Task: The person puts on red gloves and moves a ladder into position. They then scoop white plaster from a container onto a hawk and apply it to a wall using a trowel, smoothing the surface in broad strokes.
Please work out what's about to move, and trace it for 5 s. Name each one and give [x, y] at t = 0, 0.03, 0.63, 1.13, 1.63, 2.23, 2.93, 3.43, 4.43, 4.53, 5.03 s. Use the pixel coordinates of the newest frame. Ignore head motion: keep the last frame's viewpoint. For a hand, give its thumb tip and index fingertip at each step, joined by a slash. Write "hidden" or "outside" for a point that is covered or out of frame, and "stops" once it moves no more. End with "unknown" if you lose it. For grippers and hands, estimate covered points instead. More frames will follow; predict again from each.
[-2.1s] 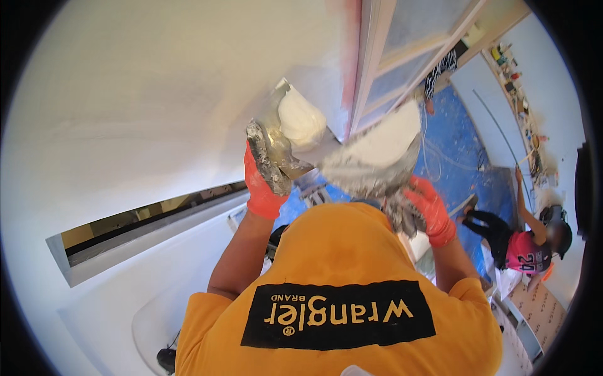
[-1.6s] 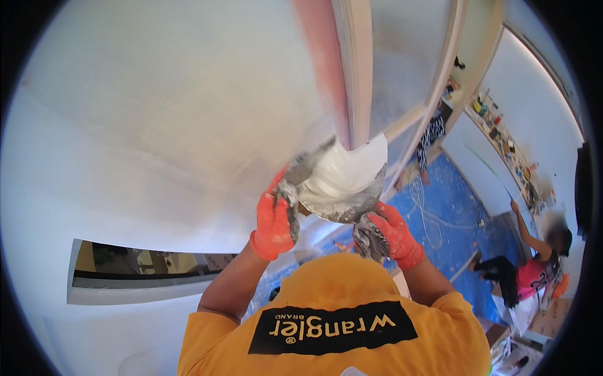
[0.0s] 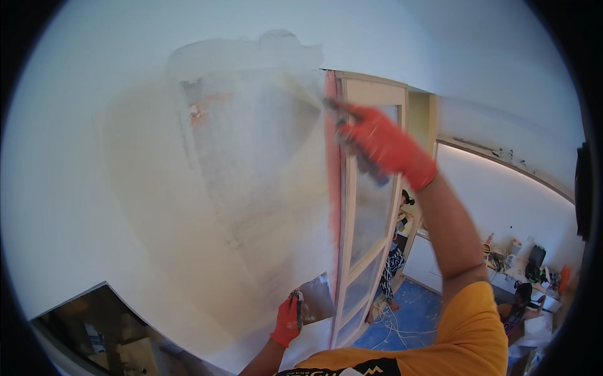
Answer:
wide rounded putty knife with handle: [316, 102] [337, 84] [334, 36] [234, 40] [347, 221] [350, 248] [227, 17] [229, 32] [345, 185] [348, 171] [217, 24]
rectangular metal plaster scraper: [315, 300] [317, 299] [324, 298] [307, 285] [297, 249] [206, 7] [262, 233] [302, 219] [307, 216] [314, 208] [282, 241]
left hand: [300, 307]/[301, 296] [302, 306]/[303, 295] [305, 301]/[304, 291] [276, 282]/[285, 266] [248, 238]/[264, 217] [212, 40]/[221, 18] [266, 275]/[269, 273] [296, 250]/[300, 248] [297, 201]/[303, 181] [290, 200]/[298, 180] [240, 248]/[245, 224]
right hand: [341, 122]/[336, 116] [354, 104]/[345, 104] [341, 15]/[334, 26] [297, 80]/[277, 48] [388, 260]/[367, 235] [366, 273]/[352, 246] [298, 26]/[258, 9] [292, 30]/[258, 21] [389, 176]/[373, 156] [390, 181]/[371, 160] [288, 20]/[245, 12]

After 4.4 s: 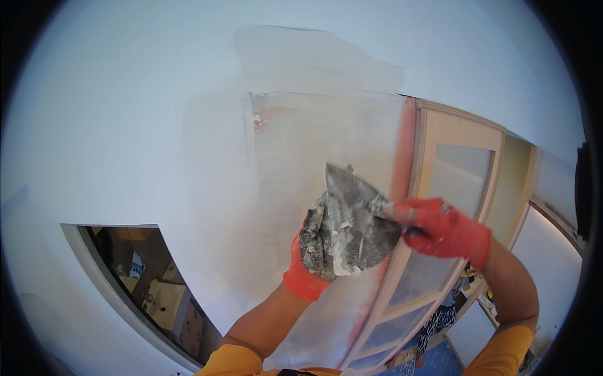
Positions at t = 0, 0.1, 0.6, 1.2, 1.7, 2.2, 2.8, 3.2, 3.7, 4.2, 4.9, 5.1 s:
wide rounded putty knife with handle: [359, 218] [365, 205] [259, 53] [373, 58] [380, 219] [273, 112] [385, 150] [372, 265] [358, 274] [423, 186] [378, 65] [356, 69]
rectangular metal plaster scraper: [318, 235] [324, 230] [287, 247] [322, 254] [335, 235] [309, 265] [317, 270] [301, 262] [315, 217] [326, 237] [322, 226] [319, 231]
left hand: [311, 218]/[327, 203] [302, 215]/[320, 200] [250, 238]/[266, 221] [287, 244]/[302, 234] [304, 222]/[326, 208] [274, 251]/[288, 238] [286, 253]/[304, 243] [271, 248]/[294, 232] [285, 242]/[278, 216] [299, 240]/[314, 224] [306, 244]/[310, 224] [306, 247]/[309, 227]
right hand: [415, 225]/[395, 198] [412, 231]/[388, 201] [323, 46]/[280, 41] [423, 75]/[391, 55] [416, 249]/[397, 219] [331, 94]/[307, 79] [439, 157]/[432, 141] [396, 294]/[389, 267] [361, 325]/[363, 308] [454, 231]/[438, 218] [372, 44]/[380, 55] [345, 53]/[350, 59]

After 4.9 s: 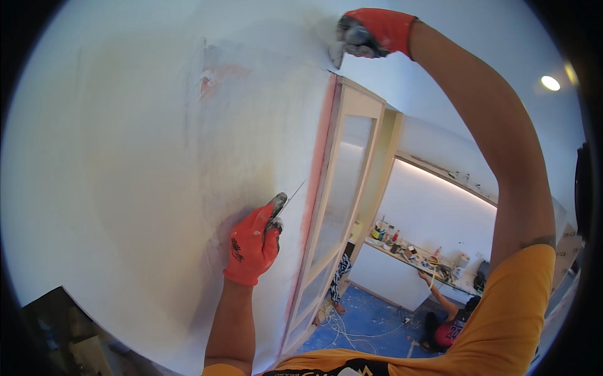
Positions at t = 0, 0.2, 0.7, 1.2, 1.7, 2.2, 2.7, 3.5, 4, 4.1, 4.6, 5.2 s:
wide rounded putty knife with handle: [339, 49] [321, 47] [349, 54] [326, 43] [359, 45] [337, 40] [273, 1] [364, 206] [339, 205] [356, 199] [310, 230] [313, 231]
rectangular metal plaster scraper: [289, 200] [288, 206] [290, 208] [288, 207] [279, 211] [286, 214] [279, 207] [236, 183] [299, 252] [257, 197] [301, 33] [288, 38]
left hand: [273, 225]/[275, 201] [276, 228]/[276, 205] [276, 235]/[275, 211] [274, 235]/[271, 212] [261, 232]/[258, 210] [275, 237]/[271, 215] [269, 229]/[266, 207] [186, 196]/[198, 171] [270, 279]/[284, 250] [235, 225]/[256, 190] [272, 27]/[289, 48] [262, 24]/[274, 47]
right hand: [342, 31]/[343, 41] [319, 31]/[315, 37] [365, 34]/[358, 37] [365, 20]/[353, 25] [383, 22]/[374, 33] [346, 15]/[337, 20] outside [370, 255]/[359, 239] [351, 256]/[354, 235] [361, 239]/[352, 229] [318, 267]/[310, 257] [325, 261]/[316, 249]

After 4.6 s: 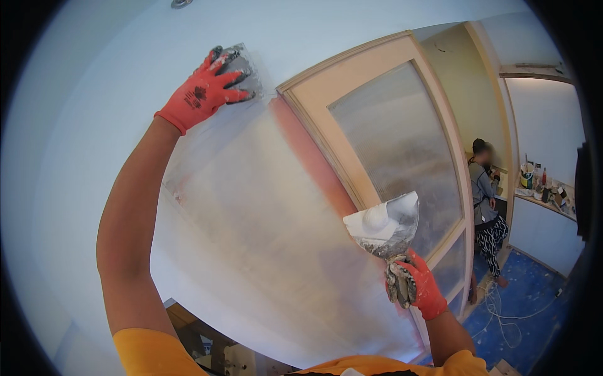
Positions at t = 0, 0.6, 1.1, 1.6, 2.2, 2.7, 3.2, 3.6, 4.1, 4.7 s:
wide rounded putty knife with handle: [387, 230] [390, 231] [392, 228] [390, 229] [379, 229] [378, 230] [380, 230] [354, 288] [336, 107] [326, 108]
rectangular metal plaster scraper: [239, 73] [243, 80] [238, 79] [232, 83] [179, 105] [142, 145] [237, 320] [315, 318] [326, 274] [337, 276]
left hand: [215, 96]/[243, 93] [213, 96]/[239, 97] [214, 96]/[239, 90] [205, 104]/[233, 96] [148, 140]/[177, 124] [121, 189]/[144, 166] [221, 349]/[207, 330] [280, 322]/[289, 304] [297, 280]/[302, 264] [332, 289]/[312, 274]
right hand: [396, 273]/[393, 261] [403, 264]/[399, 250] [403, 266]/[407, 244] [402, 263]/[398, 249] [402, 257]/[392, 242] [401, 260]/[390, 242] [394, 271]/[383, 263] [404, 304]/[378, 287] [356, 100]/[366, 112] [336, 90]/[350, 102]

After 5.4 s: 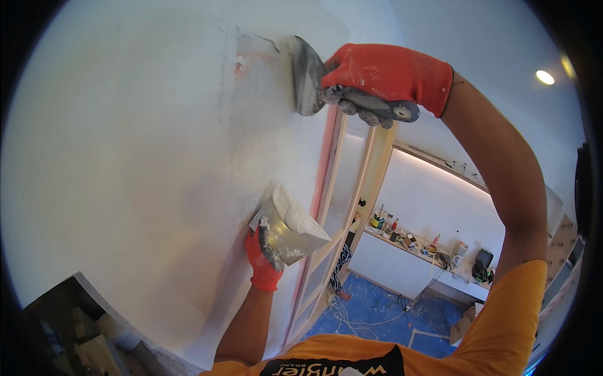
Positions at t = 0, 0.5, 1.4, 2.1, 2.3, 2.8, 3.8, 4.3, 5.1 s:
wide rounded putty knife with handle: [309, 79] [240, 82] [374, 240] [348, 49] [347, 49] [336, 42] [255, 18] [164, 26] [350, 176]
rectangular metal plaster scraper: [288, 228] [288, 237] [345, 215] [285, 214] [289, 216] [292, 216] [292, 213] stops
left hand: [282, 240]/[264, 220] [277, 242]/[265, 224] [316, 205]/[330, 196] [263, 216]/[263, 201] [267, 219]/[267, 202] [272, 216]/[278, 201] [274, 207]/[281, 192] [272, 206]/[277, 191] [254, 199]/[273, 182]
right hand: [328, 90]/[338, 106] [270, 103]/[293, 112] [380, 232]/[365, 228] [366, 39]/[367, 47] [364, 37]/[367, 44] [341, 23]/[340, 29] outside outside [379, 204]/[368, 179]

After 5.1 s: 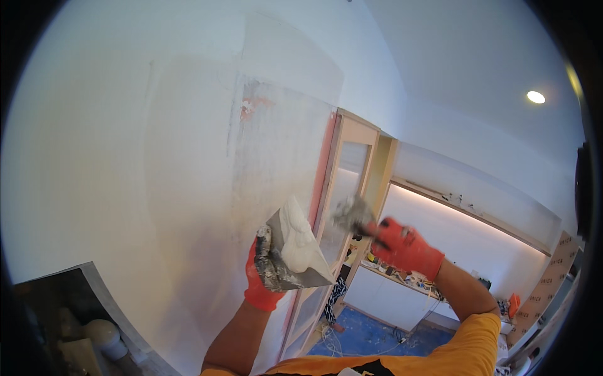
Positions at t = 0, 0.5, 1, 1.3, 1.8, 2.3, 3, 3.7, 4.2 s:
wide rounded putty knife with handle: [354, 216] [295, 46] [266, 42] [293, 52] [351, 87] [335, 246] [358, 89] [337, 78] [301, 61]
rectangular metal plaster scraper: [295, 249] [292, 250] [290, 251] [291, 250] [288, 252] [306, 263] [275, 264] [287, 259] [291, 259]
left hand: [264, 234]/[282, 220] [278, 247]/[275, 231] [273, 241]/[277, 229] [271, 243]/[275, 230] [267, 243]/[272, 232] [282, 249]/[291, 240] [245, 251]/[256, 240] [271, 258]/[270, 242] [274, 254]/[275, 241]
right hand: [381, 243]/[371, 219] [344, 68]/[320, 51] [320, 60]/[293, 50] [333, 74]/[312, 61] [374, 109]/[365, 93] [358, 272]/[348, 254] [379, 82]/[375, 80] [345, 50]/[335, 58] [300, 23]/[303, 30]

